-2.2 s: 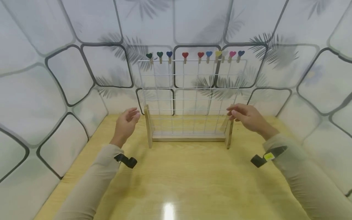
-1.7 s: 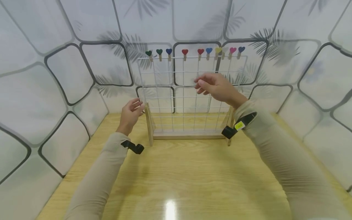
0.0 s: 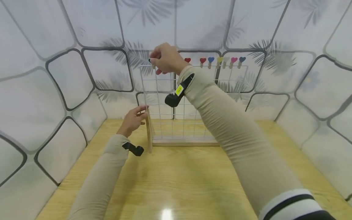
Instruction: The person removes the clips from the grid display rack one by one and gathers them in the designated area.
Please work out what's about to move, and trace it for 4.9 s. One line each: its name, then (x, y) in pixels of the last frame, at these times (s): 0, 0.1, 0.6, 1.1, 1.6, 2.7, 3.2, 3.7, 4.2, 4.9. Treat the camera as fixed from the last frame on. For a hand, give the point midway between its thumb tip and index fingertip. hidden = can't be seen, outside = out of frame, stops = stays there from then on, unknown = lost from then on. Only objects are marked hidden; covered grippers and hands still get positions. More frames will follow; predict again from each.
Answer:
green heart clip: (151, 62) (151, 62) (152, 61) (152, 57) (167, 69) (230, 114) (244, 125) (250, 135) (251, 140) (251, 143)
right hand: (150, 60) (150, 60) (152, 61) (152, 57) (167, 65) (229, 112) (244, 123) (248, 134) (250, 139) (249, 141)

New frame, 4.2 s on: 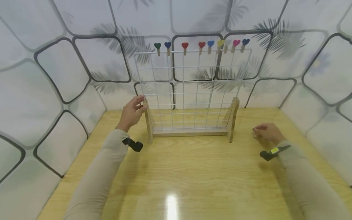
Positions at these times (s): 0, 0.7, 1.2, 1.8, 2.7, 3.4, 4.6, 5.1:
right hand: (253, 129) (252, 131) (255, 127) (253, 111) (231, 82) (191, 54) (156, 46) (157, 44)

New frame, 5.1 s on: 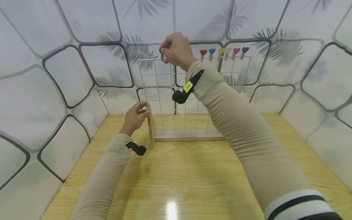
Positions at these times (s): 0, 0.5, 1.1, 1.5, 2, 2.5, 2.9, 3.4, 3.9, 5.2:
green heart clip: (161, 53) (161, 54) (176, 65) (194, 74) (223, 90) (245, 104) (253, 114) (260, 127) (262, 136) (262, 139)
right hand: (161, 51) (161, 52) (176, 63) (194, 72) (222, 88) (244, 101) (253, 112) (260, 125) (260, 133) (262, 122)

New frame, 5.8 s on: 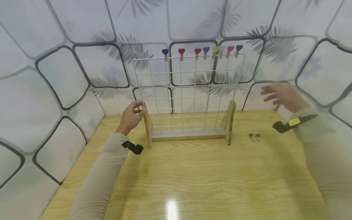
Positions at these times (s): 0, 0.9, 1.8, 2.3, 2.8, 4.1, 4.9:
dark blue heart clip: (165, 54) (165, 54) (165, 54) (165, 53) (165, 52) (221, 82) (253, 113)
right hand: (262, 86) (202, 57) (168, 46) (164, 51) (165, 51) (220, 79) (252, 111)

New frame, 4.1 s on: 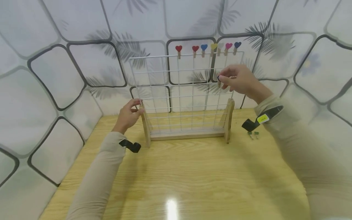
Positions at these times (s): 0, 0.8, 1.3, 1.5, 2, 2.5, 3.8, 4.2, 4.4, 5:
dark blue heart clip: (219, 80) (252, 111) (260, 123) (260, 126) (263, 133) (262, 135) hidden (262, 136) (262, 136) hidden
right hand: (218, 78) (250, 109) (257, 120) (259, 123) (261, 130) (261, 132) (244, 90) (230, 78) (221, 72) (197, 53)

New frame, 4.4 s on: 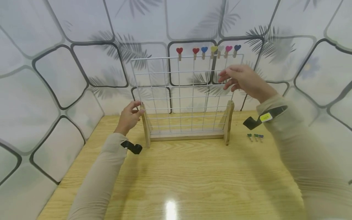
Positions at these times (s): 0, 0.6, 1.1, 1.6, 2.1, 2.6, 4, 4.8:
red heart clip: (179, 53) (179, 53) (179, 53) (179, 52) (180, 53) (183, 52) (238, 97) (259, 126)
right hand: (221, 74) (197, 55) (183, 43) (179, 51) (180, 51) (184, 50) (238, 95) (258, 123)

